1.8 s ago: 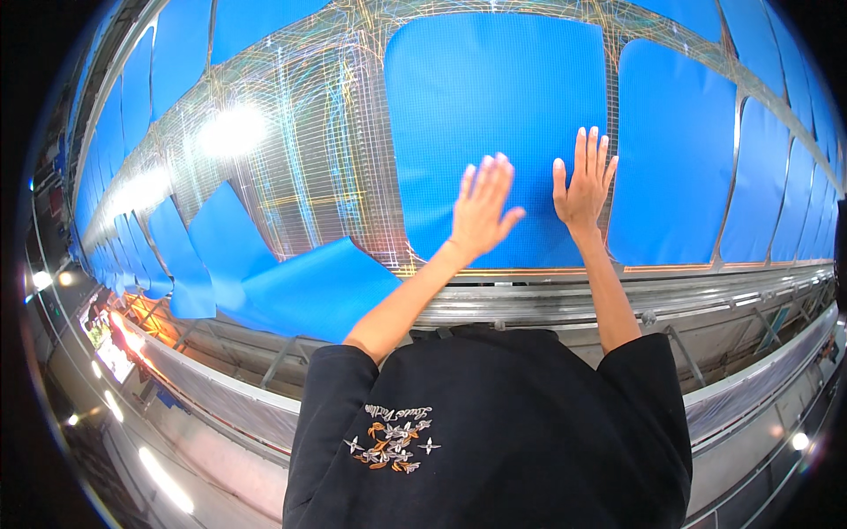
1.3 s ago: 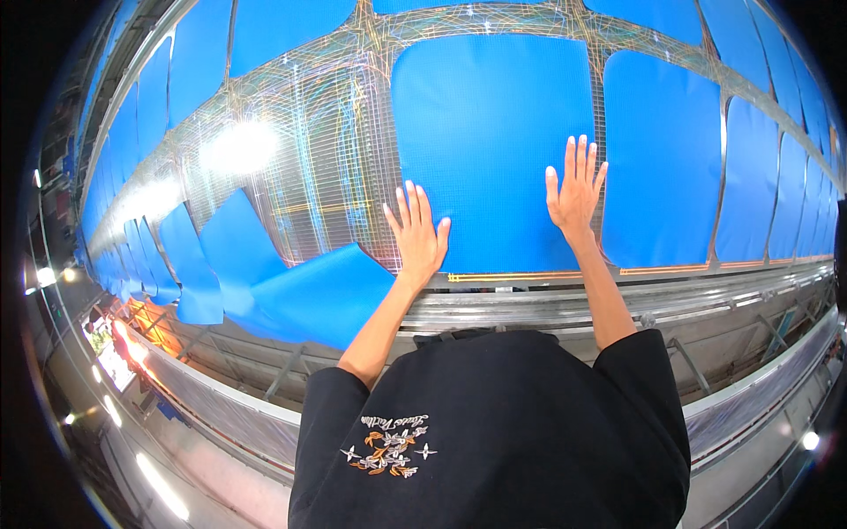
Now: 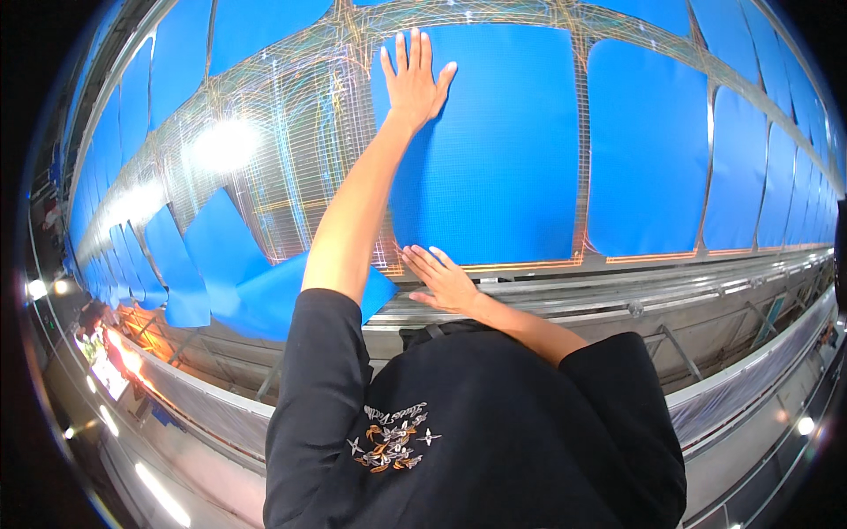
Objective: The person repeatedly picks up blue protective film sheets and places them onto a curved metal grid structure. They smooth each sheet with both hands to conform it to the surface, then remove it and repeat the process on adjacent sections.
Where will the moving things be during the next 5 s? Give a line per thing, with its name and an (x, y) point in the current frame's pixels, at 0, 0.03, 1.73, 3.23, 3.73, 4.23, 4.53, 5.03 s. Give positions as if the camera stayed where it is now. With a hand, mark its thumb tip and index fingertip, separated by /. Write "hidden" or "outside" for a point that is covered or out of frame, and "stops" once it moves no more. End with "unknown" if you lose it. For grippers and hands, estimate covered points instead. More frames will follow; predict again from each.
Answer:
blue film sheet: (285, 299) (285, 299) (285, 299) (276, 240) (255, 255) (190, 413) (257, 431) (316, 439)
blue film sheet: (222, 249) (222, 249) (222, 249) (225, 266) (226, 251) (200, 260) (110, 313) (205, 224)
left hand: (454, 67)/(424, 33) (460, 77)/(431, 42) (441, 266)/(429, 244) (238, 299)/(239, 314) (223, 313)/(231, 301) (141, 300)/(145, 286) (91, 403)/(85, 378) (177, 295)/(178, 286)
right hand: (411, 294)/(406, 252) (411, 294)/(407, 252) (472, 277)/(479, 261) (354, 267)/(365, 275) (300, 272)/(305, 268) (340, 505)/(345, 466) (389, 456)/(387, 431) (483, 498)/(489, 475)

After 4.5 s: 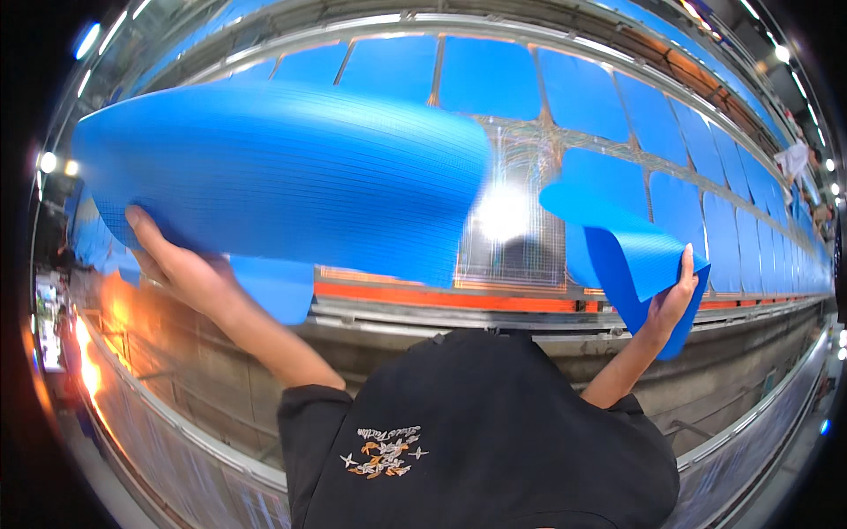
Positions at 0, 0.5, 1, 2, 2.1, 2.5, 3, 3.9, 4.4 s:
blue film sheet: (633, 258) (646, 281) (605, 294) (504, 178) (498, 190) (495, 198) stops
blue film sheet: (285, 179) (318, 241) (342, 247) stops
left hand: (135, 216)/(142, 199) (256, 290)/(258, 284) (426, 250)/(471, 276) (440, 194)/(437, 204) (435, 215)/(434, 219) (433, 236)/(431, 241) (432, 240)/(429, 246) stops
right hand: (691, 251)/(683, 247) (717, 315)/(710, 302) (684, 311)/(696, 297) (571, 208)/(572, 213) (558, 228)/(561, 235) (552, 244)/(554, 249) stops

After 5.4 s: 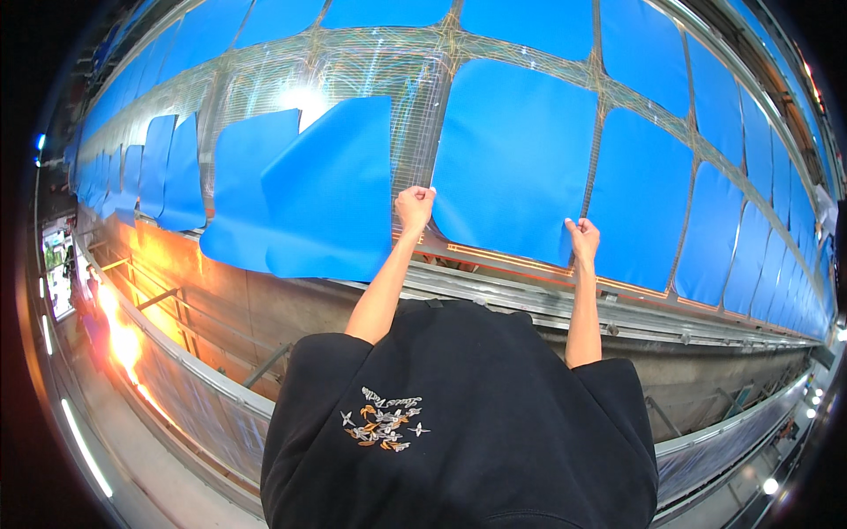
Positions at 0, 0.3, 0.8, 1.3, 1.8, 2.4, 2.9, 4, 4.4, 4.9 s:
left hand: (433, 188)/(429, 194) (433, 188)/(428, 194) (433, 190)/(423, 191) (513, 197)/(514, 164) (495, 116)/(480, 91) (522, 90)/(528, 68) (502, 151)/(487, 121) (507, 81)/(497, 56) (484, 211)/(473, 182) (460, 237)/(450, 211)
right hand: (568, 219)/(573, 227) (568, 220)/(573, 228) (566, 222)/(578, 224) (497, 217)/(501, 189) (524, 100)/(521, 76) (574, 108)/(577, 88) (535, 181)/(561, 165) (571, 100)/(588, 84) (543, 235)/(570, 220) (527, 217)/(553, 197)

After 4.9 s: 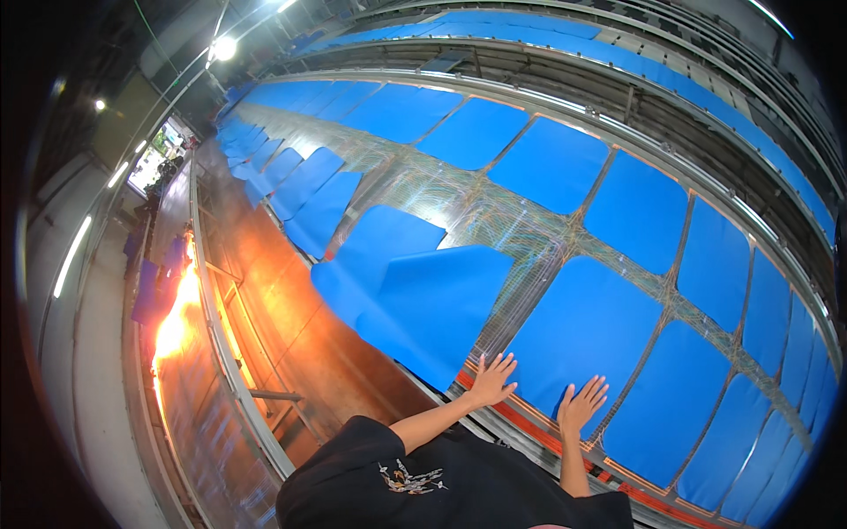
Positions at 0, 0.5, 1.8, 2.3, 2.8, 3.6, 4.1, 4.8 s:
blue film sheet: (582, 337) (582, 337) (580, 346) (598, 346) (578, 339) stops
left hand: (513, 384)/(514, 362) (482, 379)/(485, 375) (503, 361)/(496, 369) (566, 361)/(554, 369) (535, 385)/(524, 393) (543, 373)/(536, 379) (582, 377)/(590, 353) (595, 290)/(593, 269)
right hand: (571, 388)/(597, 379) (492, 399)/(510, 378) (590, 407)/(604, 405) (595, 360)/(616, 349) (470, 375)/(494, 352) (481, 329)/(506, 309) (579, 377)/(590, 359) (597, 288)/(609, 272)

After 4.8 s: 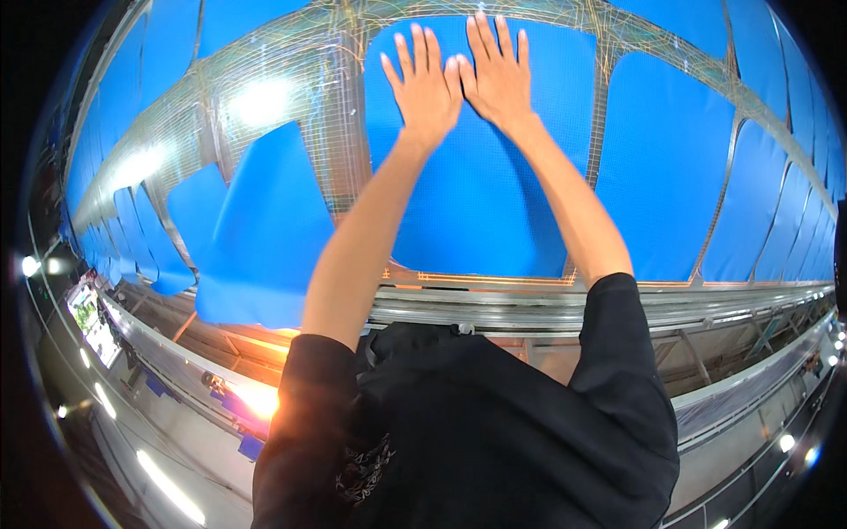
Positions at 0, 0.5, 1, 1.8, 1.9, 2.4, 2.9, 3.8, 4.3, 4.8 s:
blue film sheet: (262, 227) (262, 227) (262, 227) (262, 227) (262, 227) (262, 227) (262, 227) (276, 247) (267, 441) (282, 470)
blue film sheet: (195, 218) (195, 218) (195, 218) (195, 218) (195, 218) (195, 218) (195, 218) (195, 218) (201, 220) (72, 247)
left hand: (460, 67)/(436, 35) (399, 266)/(381, 250) (401, 239)/(399, 249) (414, 257)/(410, 271) (416, 248)/(414, 259) (454, 152)/(428, 114) (435, 133)/(398, 100) (223, 303)/(222, 305) (184, 273)/(195, 258) (57, 330)/(52, 311)
right hand: (462, 62)/(469, 25) (435, 153)/(438, 110) (375, 135)/(398, 86) (383, 248)/(372, 213) (376, 271)/(363, 238) (536, 52)/(569, 26) (508, 148)/(551, 122) (356, 261)/(369, 263) (390, 480)/(407, 482) (421, 517)/outside

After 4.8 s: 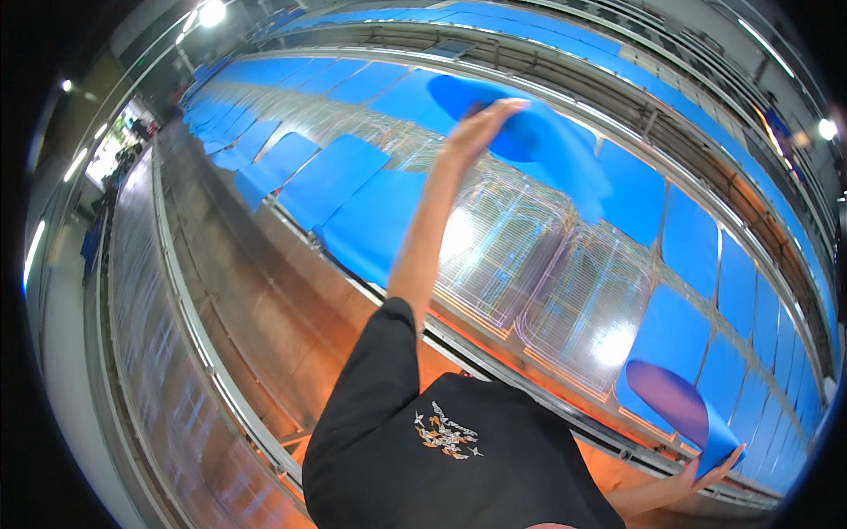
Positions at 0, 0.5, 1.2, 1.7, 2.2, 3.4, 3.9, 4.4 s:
blue film sheet: (686, 410) (700, 426) (655, 380) (677, 253) (600, 294) (594, 299) stops
blue film sheet: (529, 139) (430, 226) (433, 246) stops
left hand: (518, 103)/(523, 99) (388, 262)/(388, 260) (586, 317)/(589, 326) (630, 174)/(628, 195) (539, 297)/(534, 299) (526, 308)/(519, 311) stops
right hand: (723, 448)/(746, 444) (743, 449)/(742, 445) (711, 455)/(701, 455) (746, 294)/(738, 286) (627, 349)/(627, 351) (616, 359)/(615, 364) stops

